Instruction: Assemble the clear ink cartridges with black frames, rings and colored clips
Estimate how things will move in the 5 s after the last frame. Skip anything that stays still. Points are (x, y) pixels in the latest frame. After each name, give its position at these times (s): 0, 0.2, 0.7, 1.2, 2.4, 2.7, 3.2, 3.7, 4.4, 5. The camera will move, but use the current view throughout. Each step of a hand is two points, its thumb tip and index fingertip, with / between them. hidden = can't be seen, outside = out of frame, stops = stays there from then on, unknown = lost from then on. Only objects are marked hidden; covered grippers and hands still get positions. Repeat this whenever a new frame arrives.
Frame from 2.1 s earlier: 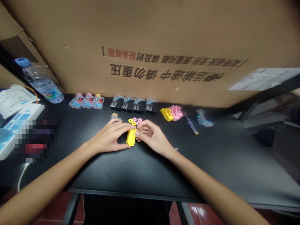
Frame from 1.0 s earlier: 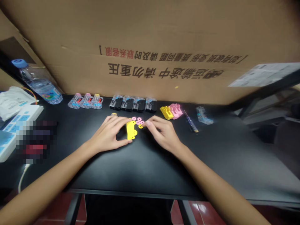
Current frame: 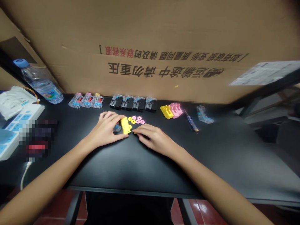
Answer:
yellow plastic clip: (126, 126) (129, 130) (130, 132) (131, 129) (140, 128) (138, 129) (137, 129) (138, 129) (141, 128) (137, 126)
clear cartridge with yellow cap: (113, 115) (113, 115) (113, 115) hidden (120, 126) (123, 128) (124, 128) (124, 129) (126, 130) (128, 120)
left hand: (128, 136)/(126, 119) (131, 140)/(130, 121) (131, 142)/(134, 123) (128, 138)/(132, 120) (122, 134)/(122, 117) (126, 135)/(131, 118) (127, 135)/(133, 117) (128, 135)/(133, 115) (127, 133)/(133, 116) (129, 129)/(124, 128)
right hand: (138, 135)/(130, 134) (134, 133)/(131, 133) (132, 134)/(134, 129) (138, 131)/(135, 126) (133, 134)/(135, 127) (133, 131)/(134, 127) (133, 131)/(133, 127) (132, 132)/(133, 127) (136, 127)/(135, 120) (137, 129)/(133, 126)

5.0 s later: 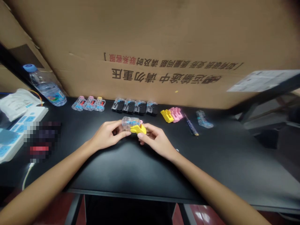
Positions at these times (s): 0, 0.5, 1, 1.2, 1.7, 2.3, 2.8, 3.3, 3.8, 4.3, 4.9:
yellow plastic clip: (138, 129) (139, 127) (124, 115) (123, 114) (127, 121) (134, 122) (132, 120) (136, 128) (138, 122) (133, 119) (151, 106)
clear cartridge with yellow cap: (130, 124) (130, 120) (117, 108) (117, 108) (122, 115) (128, 116) (126, 112) (129, 120) (132, 117) (125, 114) (145, 105)
left hand: (130, 133)/(125, 132) (132, 132)/(126, 135) (123, 120)/(121, 123) (121, 118)/(121, 115) (125, 124)/(122, 125) (131, 127)/(132, 124) (128, 123)/(125, 130) (132, 131)/(130, 133) (131, 131)/(129, 131) (131, 125)/(124, 133) (126, 123)/(130, 128)
right hand: (139, 132)/(135, 129) (139, 131)/(138, 134) (150, 121)/(146, 114) (147, 122)/(147, 110) (146, 122)/(145, 111) (139, 133)/(136, 129) (138, 132)/(135, 128) (136, 133)/(137, 136) (138, 129)/(137, 131) (139, 132)/(133, 129) (157, 111)/(152, 109)

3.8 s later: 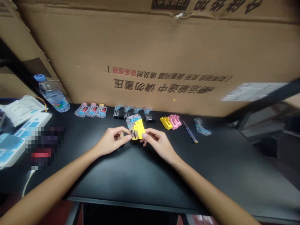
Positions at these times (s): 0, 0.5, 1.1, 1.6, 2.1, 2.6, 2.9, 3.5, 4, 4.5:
yellow plastic clip: (139, 129) (134, 126) (151, 114) stops
clear cartridge with yellow cap: (133, 124) (127, 121) (145, 112) stops
yellow plastic clip: (166, 123) (166, 123) (166, 123) (166, 123) (167, 123) (167, 121) (135, 136) (130, 139) (129, 140) (133, 144)
clear cartridge with yellow cap: (102, 111) (102, 111) (102, 111) (102, 111) (104, 111) (112, 123) stops
left hand: (132, 137)/(130, 138) (132, 132)/(125, 139) (128, 129)/(131, 135) (127, 135)/(127, 139) (112, 123)/(111, 119) (124, 134)/(122, 135) (134, 147)/(136, 126) (131, 149)/(132, 132) (131, 149)/(131, 132) (134, 154)/(135, 137)
right hand: (139, 136)/(138, 137) (139, 138)/(134, 136) (157, 118)/(152, 116) (152, 121)/(147, 118) (171, 118)/(170, 119) (166, 119)/(169, 125) (137, 135)/(139, 140) (138, 139)/(133, 134) (138, 143)/(132, 142) (134, 140)/(133, 139)

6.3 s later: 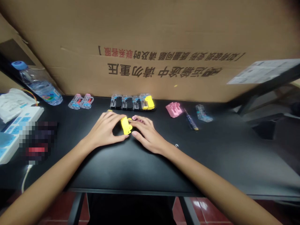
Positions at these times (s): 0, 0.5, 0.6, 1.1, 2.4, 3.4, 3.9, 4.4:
yellow plastic clip: (126, 126) (125, 124) (125, 124) (125, 125) (130, 130) (132, 129) (132, 128) (140, 127)
clear cartridge with yellow cap: (109, 112) (109, 112) (109, 112) (109, 112) (109, 112) (109, 112) (109, 112) (107, 120)
small yellow ring: (130, 120) (133, 130) (133, 131) (133, 131) hidden hidden hidden hidden
left hand: (127, 134)/(127, 118) (126, 132)/(125, 117) (126, 132)/(126, 116) (127, 133)/(126, 116) (131, 137)/(134, 121) (93, 107)/(77, 95) (94, 108)/(86, 97) (113, 125)/(109, 115)
right hand: (133, 132)/(127, 126) (135, 132)/(131, 132) (135, 134)/(131, 134) (136, 135)/(131, 134) (131, 132)/(137, 130) (132, 131)/(132, 123) (133, 129)/(132, 123) (138, 130)/(140, 125)

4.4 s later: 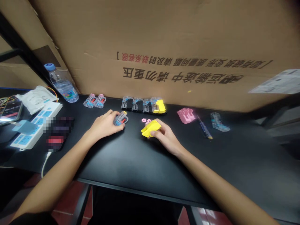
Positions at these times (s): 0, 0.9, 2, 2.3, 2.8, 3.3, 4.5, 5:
clear cartridge with yellow cap: (121, 119) (134, 127) (132, 125) (133, 127) (134, 127) (135, 127) (142, 136) (141, 119)
left hand: (123, 125)/(119, 115) (136, 132)/(133, 126) (134, 133)/(135, 126) (135, 133)/(135, 128) (136, 135)/(137, 128) (137, 134)/(137, 128) (137, 130)/(145, 122) (141, 132)/(136, 134)
right hand: (148, 131)/(150, 127) (145, 132)/(148, 130) (147, 130)/(146, 124) (145, 132)/(148, 127) (144, 134)/(151, 130) (144, 134)/(151, 130) (147, 127)/(142, 120) (146, 132)/(142, 128)

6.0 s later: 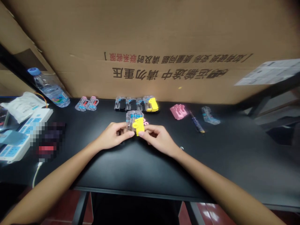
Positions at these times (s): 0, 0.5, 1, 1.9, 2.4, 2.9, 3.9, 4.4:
yellow plastic clip: (139, 126) (149, 116) (143, 120) (141, 123) (136, 126) (135, 121) stops
clear cartridge with yellow cap: (132, 119) (141, 111) (133, 115) (131, 119) (128, 121) (128, 115) stops
left hand: (133, 131)/(127, 135) (129, 125)/(125, 132) (128, 123)/(122, 129) (134, 132)/(130, 135) (136, 136)/(133, 137) (133, 127)/(128, 135) stops
right hand: (139, 129)/(142, 135) (146, 122)/(149, 132) (146, 123)/(147, 131) (143, 127)/(145, 134) (136, 133)/(137, 138) (138, 130)/(139, 137) (141, 132)/(136, 131) (141, 133)/(136, 129)

